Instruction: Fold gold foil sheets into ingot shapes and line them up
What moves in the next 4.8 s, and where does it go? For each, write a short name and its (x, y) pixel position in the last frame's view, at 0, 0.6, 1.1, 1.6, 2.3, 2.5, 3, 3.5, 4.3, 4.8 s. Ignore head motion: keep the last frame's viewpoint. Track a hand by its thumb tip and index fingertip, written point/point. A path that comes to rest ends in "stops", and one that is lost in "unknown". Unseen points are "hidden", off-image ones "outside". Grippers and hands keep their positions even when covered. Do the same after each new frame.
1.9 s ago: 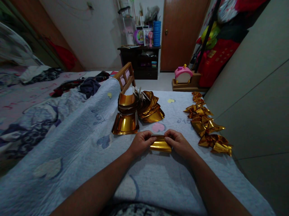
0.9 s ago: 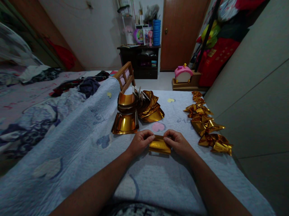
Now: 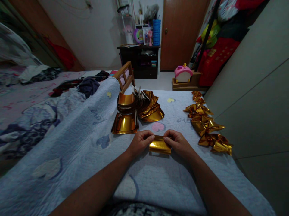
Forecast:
left hand: (156, 137)/(154, 140) (154, 136)/(154, 141) (153, 136)/(152, 139) (154, 136)/(154, 135) (157, 146)/(158, 142) (158, 146)/(159, 142) (156, 148)/(159, 140) (155, 149)/(160, 139) (153, 148)/(159, 140) (156, 150)/(159, 142)
right hand: (163, 139)/(165, 140) (164, 138)/(164, 140) (164, 136)/(164, 138) (164, 136)/(164, 138) (167, 134)/(165, 135) (164, 136)/(160, 137) (161, 140)/(159, 140) (155, 147)/(158, 139) (172, 147)/(168, 127) (161, 150)/(160, 147)

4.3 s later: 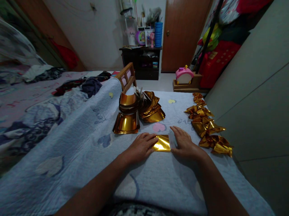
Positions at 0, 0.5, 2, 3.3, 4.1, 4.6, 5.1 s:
left hand: (154, 149)/(159, 140) (156, 151)/(159, 143) (156, 145)/(155, 148) (156, 144)/(154, 146) (154, 143)/(152, 145) (154, 142)/(152, 145) (153, 143)/(152, 143)
right hand: (172, 147)/(169, 128) (161, 150)/(161, 148) (162, 144)/(160, 144) (166, 143)/(164, 146) (166, 142)/(166, 145) stops

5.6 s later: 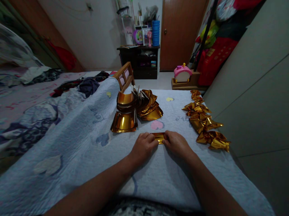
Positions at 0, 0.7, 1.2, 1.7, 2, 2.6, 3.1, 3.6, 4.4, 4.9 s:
gold foil sheet: (159, 138) (159, 138) (158, 138) (157, 138) (157, 138) (159, 139) (159, 138) (160, 135) (159, 125) (159, 131)
left hand: (157, 144)/(158, 144) (157, 148)/(160, 145) (156, 149)/(158, 147) (151, 150)/(154, 148) (150, 149)/(153, 148) (150, 150)/(154, 146) (149, 150)/(154, 146) (156, 144)/(156, 142) (159, 133)/(162, 129) (158, 133)/(160, 130)
right hand: (164, 140)/(165, 140) (167, 134)/(167, 136) (162, 139)/(161, 140) (156, 140)/(159, 139) (159, 141)/(159, 134) (168, 141)/(162, 126) (166, 140)/(164, 135) (166, 136)/(165, 136) (159, 138)/(157, 134) (165, 130)/(163, 130)

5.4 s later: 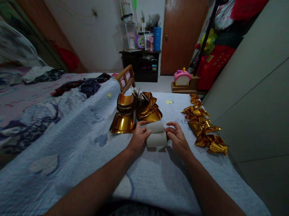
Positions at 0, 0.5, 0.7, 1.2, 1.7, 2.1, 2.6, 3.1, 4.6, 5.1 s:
left hand: (153, 130)/(146, 124) (153, 131)/(152, 130) (154, 134)/(154, 131) (155, 135)/(154, 128) (155, 135)/(156, 130) (155, 135)/(157, 133) (158, 138)/(158, 134) (158, 136)/(153, 132) (159, 137)/(159, 136) (153, 135)/(154, 137)
right hand: (166, 132)/(166, 126) (162, 145)/(155, 138) (163, 144)/(156, 138) (160, 144)/(156, 139) (160, 137)/(159, 139) (160, 136)/(164, 136) (161, 134)/(166, 126) (163, 132)/(161, 135) (165, 131)/(165, 135) (162, 134)/(159, 134)

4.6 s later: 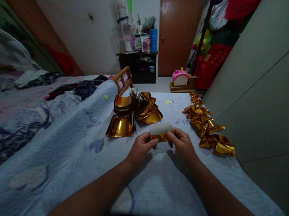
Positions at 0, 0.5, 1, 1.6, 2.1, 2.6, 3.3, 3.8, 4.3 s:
left hand: (160, 140)/(160, 138) (154, 137)/(155, 140) (155, 137)/(155, 138) (156, 143)/(154, 146) (153, 136)/(153, 138) stops
right hand: (167, 132)/(167, 137) (163, 137)/(160, 136) (162, 138)/(159, 138) (159, 141)/(157, 143) (161, 138)/(160, 140) (163, 136)/(164, 139) (165, 134)/(166, 140) (165, 134)/(165, 131) (165, 136)/(165, 131)

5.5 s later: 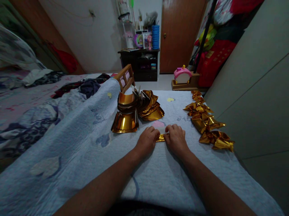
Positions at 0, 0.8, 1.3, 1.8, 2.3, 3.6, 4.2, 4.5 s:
left hand: (156, 135)/(159, 138) (156, 141)/(157, 137) (155, 140)/(157, 138) (156, 142)/(157, 138) (159, 144)/(158, 139) (155, 136)/(158, 138) (157, 141)/(159, 141) (157, 142)/(158, 143)
right hand: (167, 133)/(165, 132) (157, 137)/(161, 136) (164, 138)/(169, 132) (172, 137)/(171, 133) (165, 140)/(163, 139) (161, 142)/(158, 144) (163, 144)/(161, 139) (163, 145)/(161, 139)

